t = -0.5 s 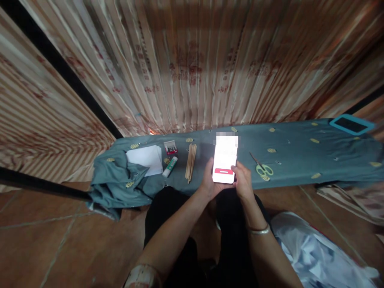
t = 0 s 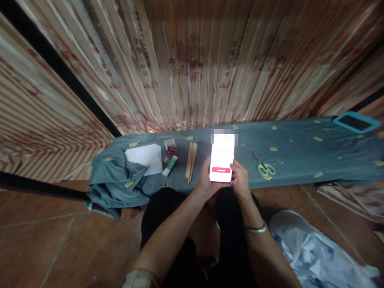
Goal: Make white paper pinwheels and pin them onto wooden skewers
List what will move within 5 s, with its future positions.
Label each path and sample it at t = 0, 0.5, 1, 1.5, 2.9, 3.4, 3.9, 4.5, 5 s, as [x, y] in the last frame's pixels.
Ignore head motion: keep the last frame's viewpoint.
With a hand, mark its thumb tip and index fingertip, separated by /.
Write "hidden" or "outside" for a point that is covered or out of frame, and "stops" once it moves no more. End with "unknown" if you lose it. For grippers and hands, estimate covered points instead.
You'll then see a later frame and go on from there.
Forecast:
smartphone: [222, 158] [224, 158] [219, 151] [215, 147] [300, 150] [307, 149] [312, 147] [312, 147] [303, 145]
left hand: [209, 158]/[228, 159] [210, 157]/[229, 159] [207, 152]/[226, 151] [205, 148]/[218, 147] [231, 163]/[234, 161] [236, 167]/[237, 165] [234, 168]/[237, 164] [238, 171]/[237, 166] [227, 180]/[224, 169]
right hand: [229, 165]/[221, 160] [230, 164]/[222, 160] [225, 163]/[233, 150] [208, 166]/[225, 151] [291, 161]/[308, 161] unknown

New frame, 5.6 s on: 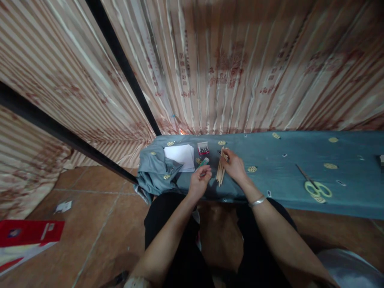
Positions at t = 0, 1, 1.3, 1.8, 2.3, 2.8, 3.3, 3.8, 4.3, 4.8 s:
bunch of wooden skewers: [221, 166] [222, 167] [222, 167] [222, 167] [223, 160] [219, 156] [220, 157] [221, 163] [217, 162] [212, 162]
left hand: [213, 173]/[212, 168] [195, 160]/[199, 156] [199, 159]/[203, 156] [200, 157]/[203, 155] [231, 180]/[230, 164] [228, 173]/[231, 163] [229, 172]/[229, 162] [192, 167]/[193, 160] [189, 163]/[192, 164] [188, 161]/[188, 162]
right hand: [221, 157]/[219, 150] [224, 153]/[222, 150] [224, 154]/[222, 150] [228, 154]/[226, 150] [228, 154]/[226, 153] [226, 153]/[221, 153] [226, 155]/[221, 153] [225, 156]/[223, 153] [218, 160]/[216, 155] [212, 162]/[209, 158]

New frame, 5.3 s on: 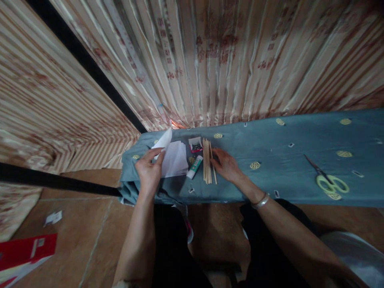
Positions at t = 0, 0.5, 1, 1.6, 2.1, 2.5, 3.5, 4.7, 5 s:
square white paper sheet: [162, 145] [243, 152] [251, 162] [246, 158] [243, 157] [243, 157] [242, 157] [246, 159] [246, 159]
left hand: [164, 152]/[165, 151] [242, 177]/[247, 177] [255, 175]/[257, 175] [250, 185]/[255, 172] [250, 189]/[248, 170] [250, 189]/[248, 170] [249, 189]/[247, 171] [247, 188]/[246, 171] [242, 187]/[242, 172]
right hand: [213, 159]/[209, 150] [277, 147]/[282, 135] [260, 181]/[255, 168] [255, 156]/[254, 158] [252, 155]/[251, 155] [252, 155]/[251, 155] [248, 157]/[254, 146] [276, 173]/[267, 164] [274, 177]/[262, 171]

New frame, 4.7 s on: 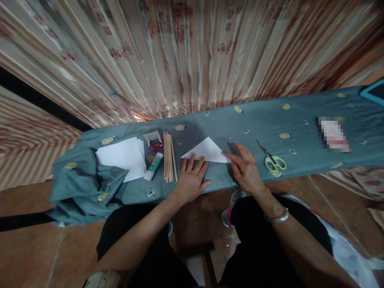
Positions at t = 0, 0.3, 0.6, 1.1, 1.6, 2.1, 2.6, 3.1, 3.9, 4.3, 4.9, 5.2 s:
square white paper sheet: [207, 152] [207, 152] [208, 152] [208, 150] [210, 148] [204, 156] [211, 168] [212, 167] [210, 166] [211, 165] [213, 165] [210, 164]
left hand: [209, 181]/[208, 164] [204, 181]/[204, 165] [200, 182]/[200, 166] [201, 180]/[200, 160] [208, 174]/[221, 163] [201, 169]/[203, 170] [201, 184]/[205, 182] [202, 178]/[205, 163] [200, 184]/[201, 173] [200, 178]/[201, 179] [203, 177]/[209, 163] [215, 191]/[219, 173]
right hand: [233, 162]/[225, 155] [231, 166]/[222, 161] [236, 162]/[229, 157] [228, 156]/[228, 157] [216, 173]/[212, 170] [222, 166]/[211, 159] [230, 176]/[226, 177] [226, 170]/[224, 164] [225, 173]/[222, 167] [227, 175]/[225, 178] [227, 167]/[226, 168] [226, 167]/[226, 166]

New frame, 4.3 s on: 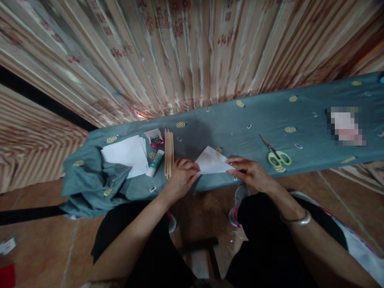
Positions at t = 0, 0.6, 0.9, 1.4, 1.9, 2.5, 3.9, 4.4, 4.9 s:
left hand: [200, 174]/[201, 176] [203, 173]/[209, 159] [215, 187]/[220, 169] [216, 188]/[218, 167] [216, 188]/[217, 167] unknown
right hand: [228, 171]/[226, 174] [227, 163]/[227, 165] [227, 163]/[227, 162] [227, 163]/[227, 161] [227, 162]/[226, 161] [224, 164]/[224, 155] [227, 173]/[219, 171] stops

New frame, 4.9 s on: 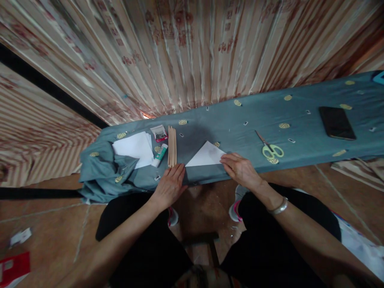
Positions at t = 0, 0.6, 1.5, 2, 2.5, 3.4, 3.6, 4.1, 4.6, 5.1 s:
square white paper sheet: [208, 156] [207, 156] [207, 161] [207, 147] [212, 148] [195, 132] [196, 134] [183, 121] [189, 123] [193, 125]
green-handled scissors: [269, 148] [269, 148] [269, 148] [269, 148] [266, 147] [261, 146] [236, 144] [220, 152] [215, 160] [212, 160]
left hand: [185, 183]/[187, 170] [194, 163]/[192, 150] [200, 169]/[199, 155] [193, 147]/[194, 145] [199, 150]/[197, 150] [181, 134]/[180, 135] [182, 135]/[182, 135] [172, 127]/[171, 126] [177, 130]/[176, 129] [181, 131]/[180, 130]
right hand: [224, 164]/[217, 163] [216, 157]/[217, 150] [213, 159]/[212, 153] [221, 152]/[220, 153] [243, 143]/[243, 135] [261, 150]/[264, 149] [238, 150]/[238, 145] [223, 158]/[219, 150] [216, 166]/[205, 160] [212, 165]/[204, 160]

